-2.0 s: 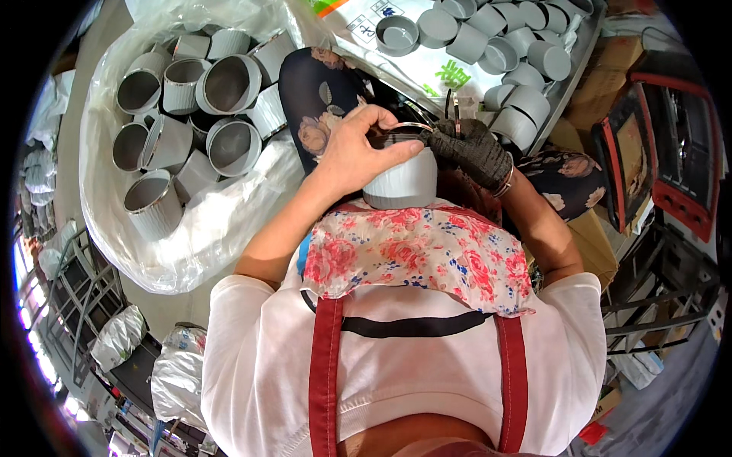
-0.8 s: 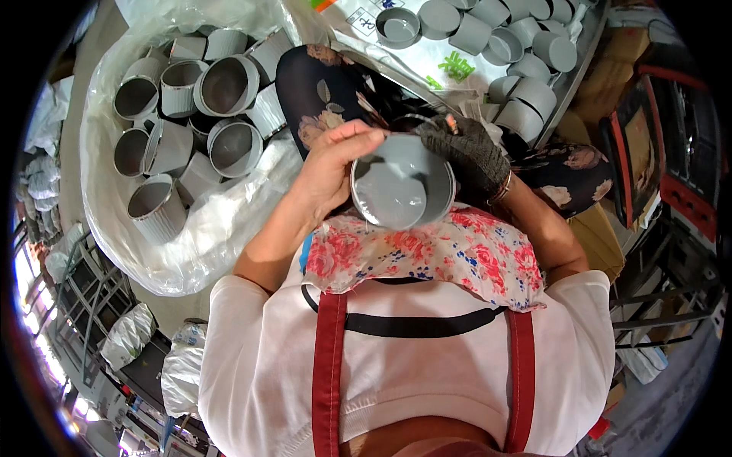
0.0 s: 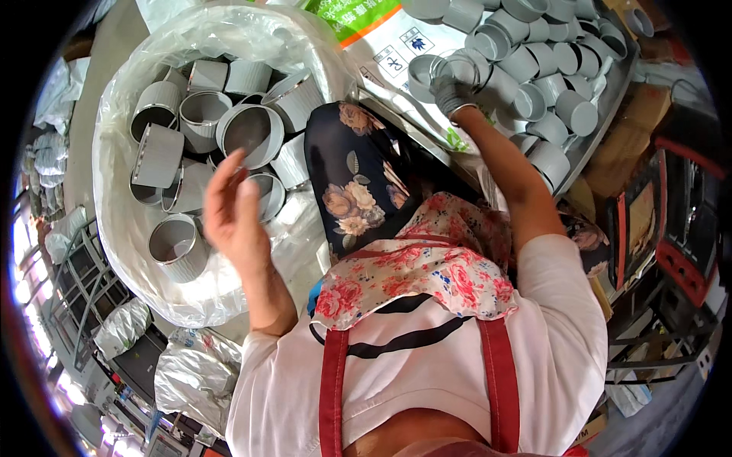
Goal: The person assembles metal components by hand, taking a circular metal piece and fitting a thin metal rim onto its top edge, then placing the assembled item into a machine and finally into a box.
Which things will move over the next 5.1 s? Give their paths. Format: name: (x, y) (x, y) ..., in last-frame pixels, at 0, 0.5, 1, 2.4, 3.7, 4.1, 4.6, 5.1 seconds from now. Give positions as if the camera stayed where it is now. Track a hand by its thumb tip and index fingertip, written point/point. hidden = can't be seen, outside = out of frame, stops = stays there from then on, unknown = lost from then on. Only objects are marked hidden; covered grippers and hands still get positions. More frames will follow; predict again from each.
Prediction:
gray ribbed cup: (427, 77) (421, 240) (406, 237) (211, 199) (277, 208) stops
gray ribbed cup: (501, 92) (501, 92) (501, 92) (509, 75) (409, 235) (408, 253) (209, 188) (159, 198)
bunch of thin metal rims: (455, 72) (465, 166) (453, 170) (490, 50) (414, 203) (410, 241) (212, 174) (151, 189)
left hand: (242, 182)/(230, 158) (438, 234)/(443, 189) (387, 223)/(387, 211) (170, 235)/(156, 224) (387, 222)/(398, 209) (381, 226)/(392, 226) (164, 234)/(149, 224) (159, 261)/(159, 265)
right hand: (436, 90)/(440, 89) (456, 214)/(448, 205) (439, 225)/(439, 219) (487, 89)/(486, 77) (445, 251)/(446, 237) (438, 246)/(425, 224) (353, 76)/(370, 52) (353, 68)/(356, 57)

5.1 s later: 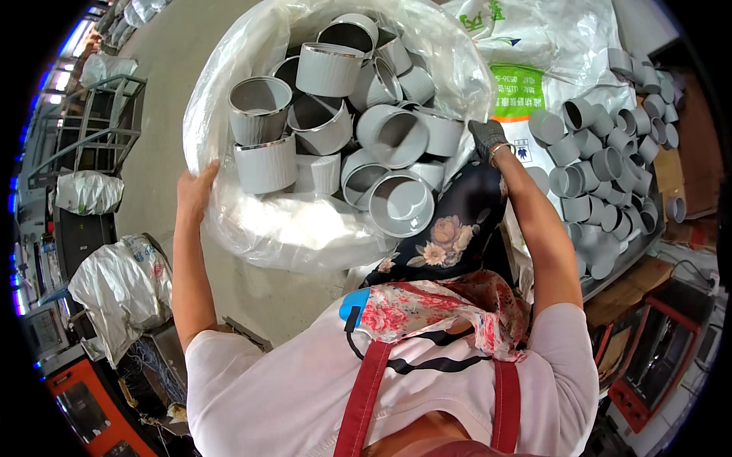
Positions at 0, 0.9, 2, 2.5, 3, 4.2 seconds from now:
large clear plastic bag of cups: (337, 137) (319, 101) (360, 132) stops
gray ribbed cup: hidden hidden (564, 259) (538, 226) (524, 286) (475, 294)
bunch of thin metal rims: hidden hidden hidden hidden (608, 296) (517, 267)
left hand: (213, 161)/(203, 165) (113, 105)/(113, 115) (555, 276)/(561, 278) (541, 239)/(541, 233) (552, 275)/(545, 268) (515, 280)/(508, 284)
right hand: (472, 140)/(478, 133) (514, 39)/(511, 47) (620, 295)/(623, 292) (649, 354)/(650, 359) (597, 315)/(597, 305) (508, 293)/(513, 282)

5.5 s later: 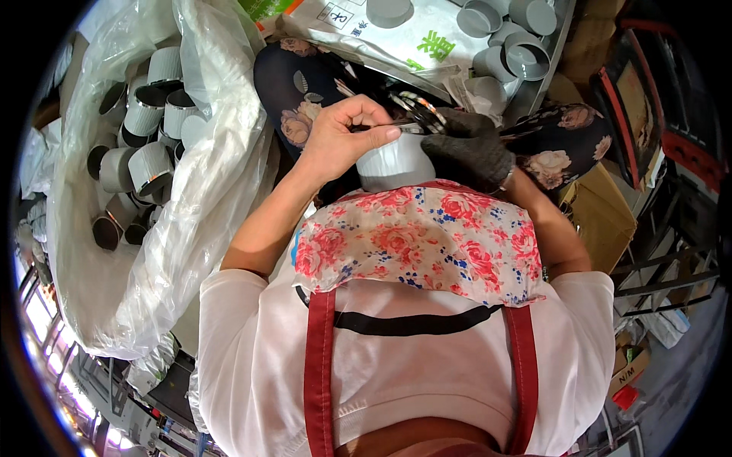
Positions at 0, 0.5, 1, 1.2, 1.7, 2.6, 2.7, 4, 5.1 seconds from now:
gray ribbed cup: (395, 158) (397, 155) (404, 156) (399, 177) (189, 120) (160, 128) stops
gray ribbed cup: (526, 57) (526, 57) (526, 57) (526, 57) (526, 40) (401, 139) (397, 143) (387, 156) (390, 155)
bunch of thin metal rims: (419, 112) (423, 102) (445, 103) (427, 112) (529, 17) (450, 67) (442, 70) (446, 95) (412, 106)
left hand: (393, 133)/(389, 127) (362, 125)/(369, 115) (381, 110)/(400, 110) (387, 129)/(396, 130) (141, 149)/(109, 129) (387, 109)/(389, 107) (386, 109)/(391, 103) (383, 132)/(385, 125) (360, 131)/(363, 129)
right hand: (442, 126)/(440, 118) (431, 139)/(435, 133) (440, 143)/(431, 120) (428, 150)/(421, 131) (504, 49)/(499, 34) (453, 87)/(438, 82) (447, 98)/(432, 93) (452, 108)/(448, 104) (416, 136)/(420, 125)

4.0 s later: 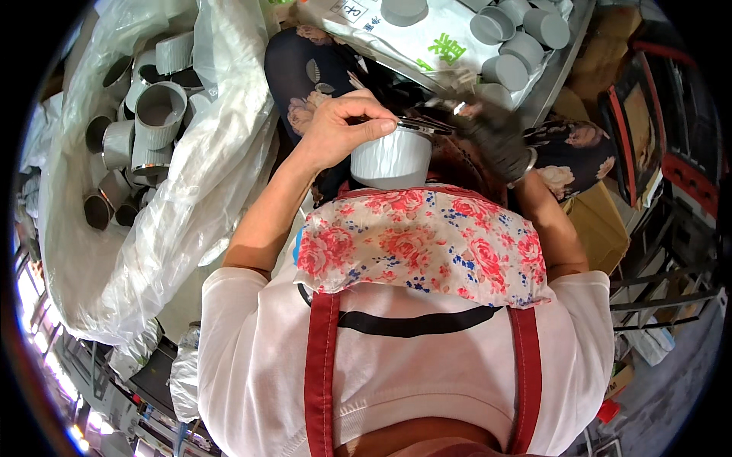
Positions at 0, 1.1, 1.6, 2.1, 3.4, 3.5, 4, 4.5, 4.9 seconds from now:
gray ribbed cup: (391, 154) (393, 153) (407, 161) (312, 127) (146, 107) stops
gray ribbed cup: (492, 25) (492, 25) (492, 25) (492, 25) (393, 161) (393, 162) (397, 158) (414, 174) (330, 111)
bunch of thin metal rims: (455, 97) (420, 106) (436, 105) (483, 36) (436, 102) (430, 108) (465, 100) (435, 109) (448, 30)
left hand: (390, 129)/(393, 123) (367, 126)/(369, 125) (379, 114)/(395, 105) (250, 106)/(241, 76) (400, 139)/(400, 128) (387, 140)/(388, 131) (366, 128)/(372, 119) (386, 121)/(396, 127) (264, 108)/(253, 89)
right hand: (460, 111)/(457, 107) (423, 136)/(427, 125) (436, 129)/(431, 117) (492, 52)/(489, 46) (422, 132)/(414, 125) (422, 137)/(413, 123) (439, 144)/(435, 140) (438, 150)/(429, 128) (427, 34)/(426, 36)

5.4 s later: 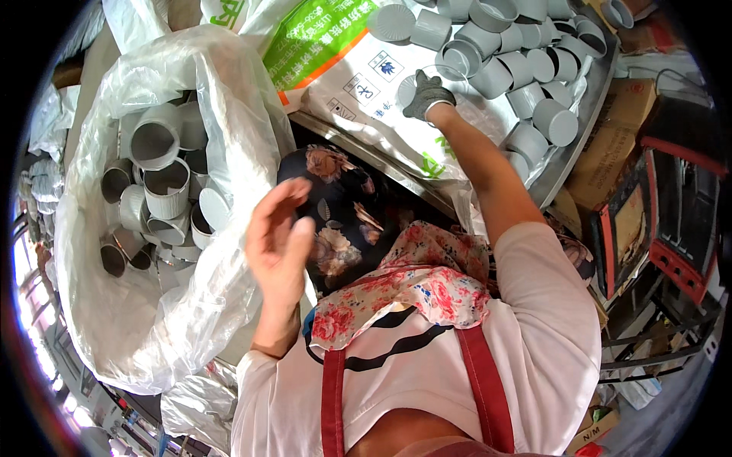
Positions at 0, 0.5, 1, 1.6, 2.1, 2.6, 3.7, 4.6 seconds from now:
gray ribbed cup: (414, 93) (391, 229) (387, 283) (395, 278) (394, 312) (140, 214) hidden (183, 188)
bunch of thin metal rims: (454, 63) (483, 156) (387, 265) (397, 276) (398, 326) (141, 216) hidden hidden
left hand: (304, 222)/(288, 186) (370, 183)/(381, 179) (380, 280)/(389, 262) (376, 261)/(394, 246) (390, 292)/(395, 283) (111, 271)/(93, 261) (312, 131)/(300, 123) (349, 142)/(341, 134)
right hand: (406, 113)/(426, 72) (446, 188)/(443, 157) (406, 289)/(399, 274) (425, 292)/(424, 269) (421, 300)/(418, 292) (588, 284)/(595, 277) (501, 235)/(502, 238) (623, 287)/(631, 282)

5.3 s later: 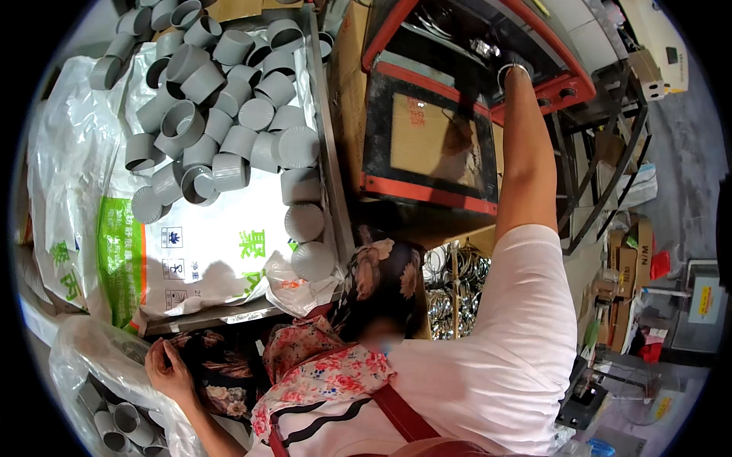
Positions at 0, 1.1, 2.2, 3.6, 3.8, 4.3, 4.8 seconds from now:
pile of gray cups: (217, 109) (217, 109) (217, 109) (214, 120) (234, 142) (221, 164) (213, 191)
left hand: (164, 343)/(161, 342) (163, 349)/(160, 350) (166, 347)/(164, 347) (140, 124)/(134, 126) (168, 84)/(157, 86) (153, 137)/(159, 149) (144, 153)/(145, 161)
right hand: (500, 49)/(508, 54) (389, 233)/(390, 229) (401, 247)/(402, 240) (272, 77)/(274, 68) (276, 56)/(275, 53) (244, 111)/(247, 110) (251, 74)/(255, 74)

